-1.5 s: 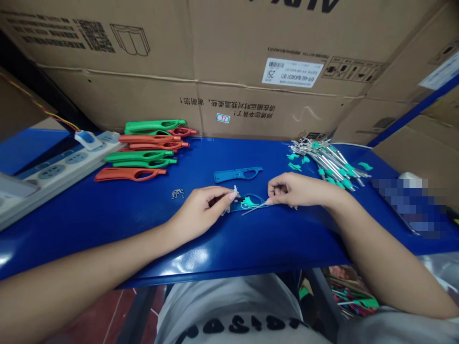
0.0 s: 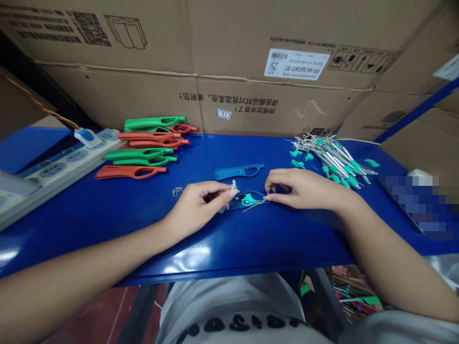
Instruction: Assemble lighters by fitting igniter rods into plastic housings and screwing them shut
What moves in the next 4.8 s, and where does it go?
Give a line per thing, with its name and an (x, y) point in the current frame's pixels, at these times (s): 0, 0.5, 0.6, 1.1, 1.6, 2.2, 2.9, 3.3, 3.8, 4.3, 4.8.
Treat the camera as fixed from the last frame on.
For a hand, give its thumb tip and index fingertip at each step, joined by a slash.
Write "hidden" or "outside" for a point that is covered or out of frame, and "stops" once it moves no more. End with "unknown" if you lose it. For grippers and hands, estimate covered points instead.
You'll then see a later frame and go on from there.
metal igniter rod with green collar and thin tube: (266, 200) (266, 200) (263, 199) (307, 192) hidden hidden hidden hidden hidden hidden hidden
left hand: (238, 193)/(237, 199) (239, 196)/(239, 202) (239, 196)/(239, 199) (236, 191)/(235, 201) (230, 186)/(230, 203) (239, 198)/(238, 197) (241, 202)/(238, 199) stops
right hand: (268, 200)/(269, 195) (265, 202)/(271, 198) (263, 202)/(265, 194) (250, 209)/(248, 211) (248, 200)/(247, 198) (247, 203)/(248, 205) (246, 197)/(251, 201) stops

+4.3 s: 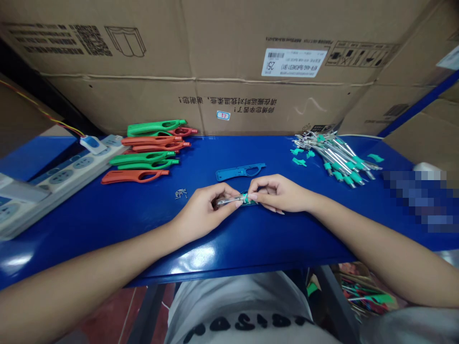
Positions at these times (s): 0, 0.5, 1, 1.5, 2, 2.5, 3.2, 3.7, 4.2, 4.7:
right hand: (248, 199)/(252, 202) (246, 198)/(251, 200) (247, 190)/(252, 195) (246, 188)/(252, 193) (244, 190)/(252, 195) (245, 186)/(252, 192) stops

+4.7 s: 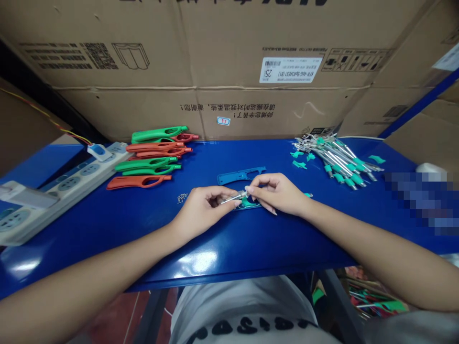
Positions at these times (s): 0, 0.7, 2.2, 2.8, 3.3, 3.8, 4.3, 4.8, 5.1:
clear lighter fuel tank with white valve: (232, 199) (227, 206) (228, 206) (228, 206) (227, 207) hidden hidden hidden hidden
metal igniter rod with green collar and thin tube: (308, 195) (277, 198) (306, 191) (306, 191) (273, 199) (271, 201) (271, 200) (279, 195) (279, 195)
left hand: (242, 204)/(242, 198) (233, 210)/(234, 205) (234, 208)/(236, 208) (234, 208)/(235, 208) (236, 211)/(237, 201) (235, 215)/(250, 206) (236, 215)/(251, 207) (232, 212)/(251, 204) (232, 209)/(251, 200)
right hand: (244, 189)/(252, 197) (253, 173)/(253, 182) (254, 207)/(243, 206) (252, 206)/(244, 206) (272, 197)/(268, 196) (270, 200)/(271, 199) (270, 201)/(271, 199) (266, 180)/(262, 180) (265, 178)/(265, 176)

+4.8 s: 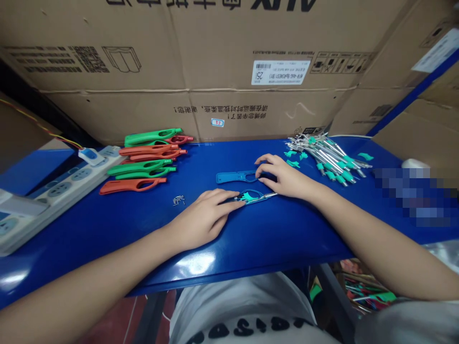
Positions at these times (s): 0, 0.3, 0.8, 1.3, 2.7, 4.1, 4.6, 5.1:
blue lighter housing cover: (239, 177) (242, 173) (239, 190) (240, 197) (238, 198) (237, 194) stops
metal igniter rod with green collar and thin tube: (273, 195) (273, 195) (273, 195) hidden hidden (309, 186) hidden hidden
left hand: (228, 212)/(247, 204) (228, 209)/(246, 199) (227, 200)/(235, 182) (232, 211)/(236, 191) (227, 208)/(228, 197) (227, 202)/(226, 196) (230, 202)/(230, 194) (231, 203)/(231, 189)
right hand: (260, 180)/(257, 179) (260, 178)/(260, 176) (256, 184)/(251, 181) (254, 203)/(246, 190) (252, 204)/(243, 191) (250, 201)/(250, 195) (251, 196)/(251, 190) (253, 189)/(256, 193)

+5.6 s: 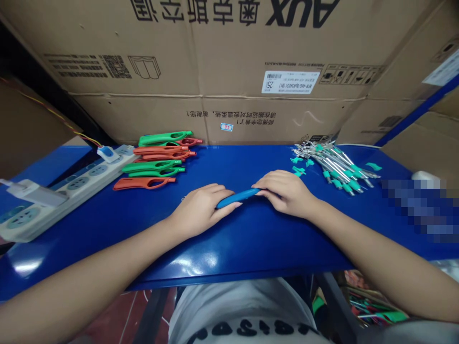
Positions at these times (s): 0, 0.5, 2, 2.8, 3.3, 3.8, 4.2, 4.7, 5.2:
blue lighter housing half with green trigger: (240, 199) (243, 191) (243, 209) (243, 197) (244, 199) (242, 197) (247, 198) (253, 200) (257, 200)
blue lighter housing cover: (239, 196) (243, 189) (243, 207) (243, 194) (243, 195) (242, 193) (247, 194) (253, 196) (256, 197)
metal igniter rod with green collar and thin tube: hidden hidden (261, 204) (268, 190) (275, 185) (283, 190) (297, 188) (305, 190) (306, 191)
black and yellow screwdriver: hidden hidden hidden hidden outside outside outside outside (406, 195)
left hand: (239, 206)/(237, 200) (233, 199)/(234, 191) (235, 214)/(236, 207) (236, 201)/(236, 196) (234, 206)/(237, 193) (231, 200)/(234, 190) (239, 204)/(240, 191) (245, 206)/(245, 193) (241, 205)/(249, 195)
right hand: (258, 193)/(252, 191) (263, 191)/(255, 174) (257, 209)/(258, 211) (264, 195)/(266, 196) (270, 190)/(274, 188) (275, 181)/(276, 184) (374, 156)/(381, 164) (445, 201)/outside unknown

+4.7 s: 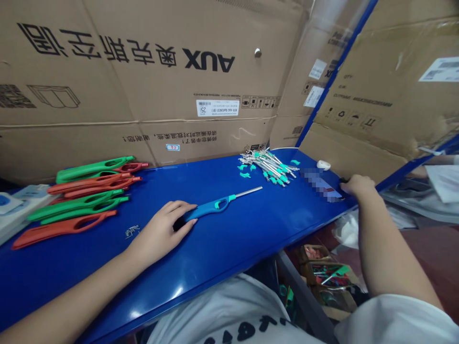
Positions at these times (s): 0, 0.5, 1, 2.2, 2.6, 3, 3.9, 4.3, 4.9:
black and yellow screwdriver: (346, 182) (301, 181) (164, 179) (122, 202) (181, 187) (192, 185) (190, 187) (182, 191) (168, 203)
small metal screw: hidden hidden hidden (130, 226) (183, 211) (187, 211) (186, 214) (188, 218) (190, 231)
left hand: (197, 220)/(198, 208) (194, 220)/(201, 209) (190, 230)/(204, 214) (199, 244)/(206, 216) (196, 231)/(201, 209) (193, 221)/(194, 213) (190, 216)/(190, 218) (192, 221)/(193, 222) (197, 233)/(200, 236)

